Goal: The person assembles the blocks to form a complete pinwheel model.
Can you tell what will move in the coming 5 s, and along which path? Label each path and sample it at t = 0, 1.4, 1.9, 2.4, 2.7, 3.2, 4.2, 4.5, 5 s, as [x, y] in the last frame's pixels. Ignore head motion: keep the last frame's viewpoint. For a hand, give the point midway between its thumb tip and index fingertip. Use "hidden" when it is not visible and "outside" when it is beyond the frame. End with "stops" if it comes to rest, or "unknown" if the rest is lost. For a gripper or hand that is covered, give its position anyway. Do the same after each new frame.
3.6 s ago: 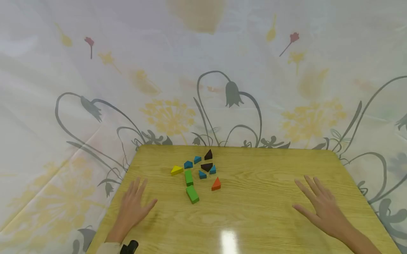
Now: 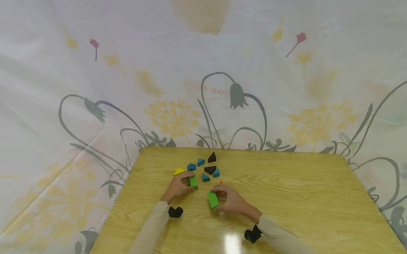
green rectangular block: [193, 183] [234, 221] [241, 231] [243, 232] stops
green rectangular block: [213, 200] [240, 183] [240, 184] [240, 186] [241, 193] [242, 206] [241, 210] stops
left hand: [196, 181] [237, 219] [244, 229] [246, 227] [246, 228] [245, 228] [244, 224] [245, 224] [226, 203]
right hand: [213, 198] [240, 182] [241, 182] [240, 185] [241, 191] [241, 204] [241, 214] [242, 213] [240, 223]

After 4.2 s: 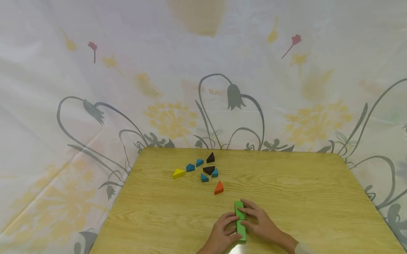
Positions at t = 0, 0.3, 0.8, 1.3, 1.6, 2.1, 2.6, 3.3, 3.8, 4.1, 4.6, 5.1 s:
small blue triangular block: [204, 179] [204, 179] [204, 179] [204, 179] [204, 179] [205, 178] [211, 176] [228, 184] [236, 191] [238, 193] [239, 199] [239, 200]
left hand: [243, 224] [243, 223] [225, 203] [206, 179] [207, 176] [207, 177] [213, 175] [229, 182] [237, 189] [239, 192] [240, 198] [241, 199]
right hand: [240, 213] [240, 213] [239, 222] stops

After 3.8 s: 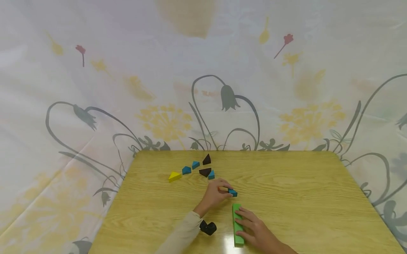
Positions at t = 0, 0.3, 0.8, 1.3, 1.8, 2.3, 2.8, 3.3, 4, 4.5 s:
small blue triangular block: [233, 193] [234, 195] [236, 201] stops
orange triangular block: [216, 190] [216, 190] [216, 190] [216, 190] [216, 190] [216, 190] [216, 189] [220, 188] [234, 188] [240, 193]
left hand: [234, 191] [235, 194] [237, 199] [238, 200] [231, 192] [221, 185] [220, 188] [222, 188] [235, 186] [240, 192]

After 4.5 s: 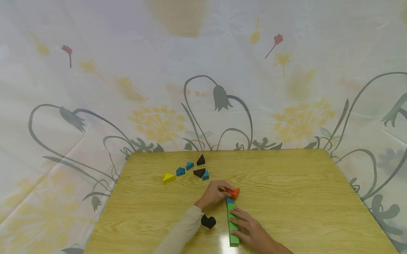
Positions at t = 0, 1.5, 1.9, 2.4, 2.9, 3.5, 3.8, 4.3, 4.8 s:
small blue triangular block: [205, 176] [205, 176] [205, 176] [205, 176] [205, 176] [208, 174] [210, 174] [215, 178] [225, 182]
left hand: [235, 191] [235, 197] [235, 197] [225, 188] [208, 178] [212, 174] [213, 172] [218, 177] [228, 181]

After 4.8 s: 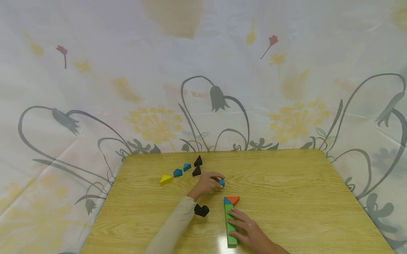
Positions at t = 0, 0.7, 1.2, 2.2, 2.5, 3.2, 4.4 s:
small blue triangular block: [222, 183] [228, 190] [230, 193] stops
left hand: [225, 181] [232, 189] [233, 192] [233, 194] [233, 193] [232, 192] [215, 179]

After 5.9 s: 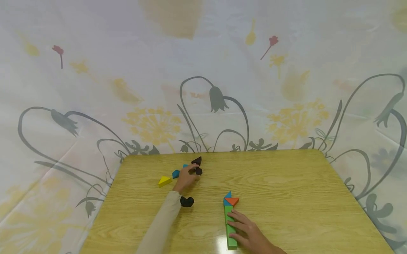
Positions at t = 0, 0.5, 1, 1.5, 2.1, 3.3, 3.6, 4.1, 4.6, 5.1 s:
dark brown triangular block: [198, 171] [199, 171] [206, 172] [214, 181] [222, 189] [226, 188] stops
left hand: [201, 170] [203, 171] [209, 172] [216, 175] [224, 186] [228, 187] [227, 188] [228, 189] stops

